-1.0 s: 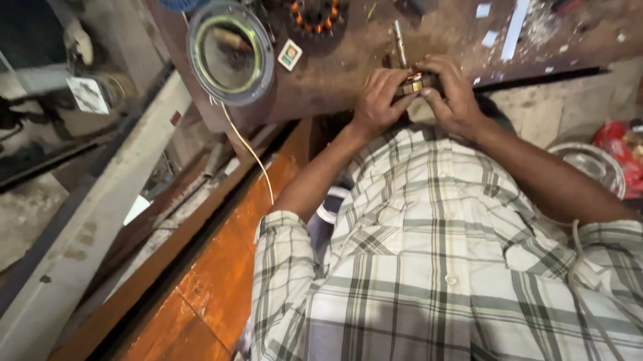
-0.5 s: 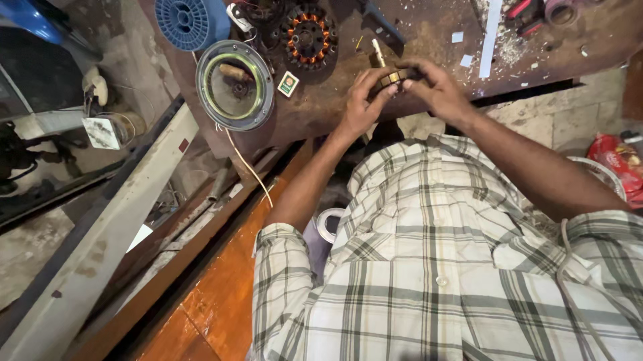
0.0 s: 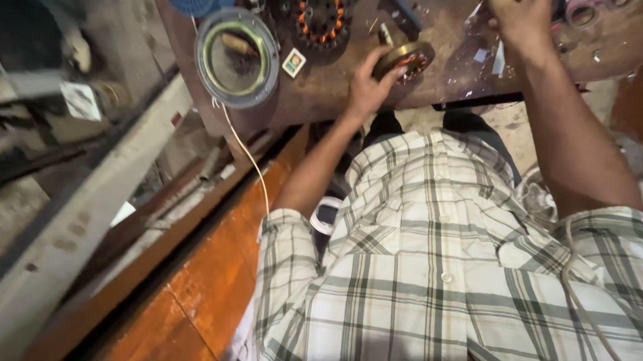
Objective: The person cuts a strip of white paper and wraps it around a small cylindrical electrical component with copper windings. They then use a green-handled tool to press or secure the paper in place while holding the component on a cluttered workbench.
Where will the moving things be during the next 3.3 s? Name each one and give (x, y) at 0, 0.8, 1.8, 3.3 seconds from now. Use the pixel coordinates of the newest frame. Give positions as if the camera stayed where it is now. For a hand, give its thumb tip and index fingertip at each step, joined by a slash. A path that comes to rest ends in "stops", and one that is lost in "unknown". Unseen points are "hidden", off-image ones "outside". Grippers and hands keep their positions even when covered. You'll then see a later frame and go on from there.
copper-wound motor stator with metal shaft: (404, 61) (411, 53) (407, 60) (412, 97)
left hand: (409, 62)/(395, 37) (414, 61)/(409, 35) (410, 68)/(403, 43) (414, 108)/(410, 79)
right hand: outside (433, 46)/(444, 42) (472, 36)/(476, 30) (425, 102)/(421, 76)

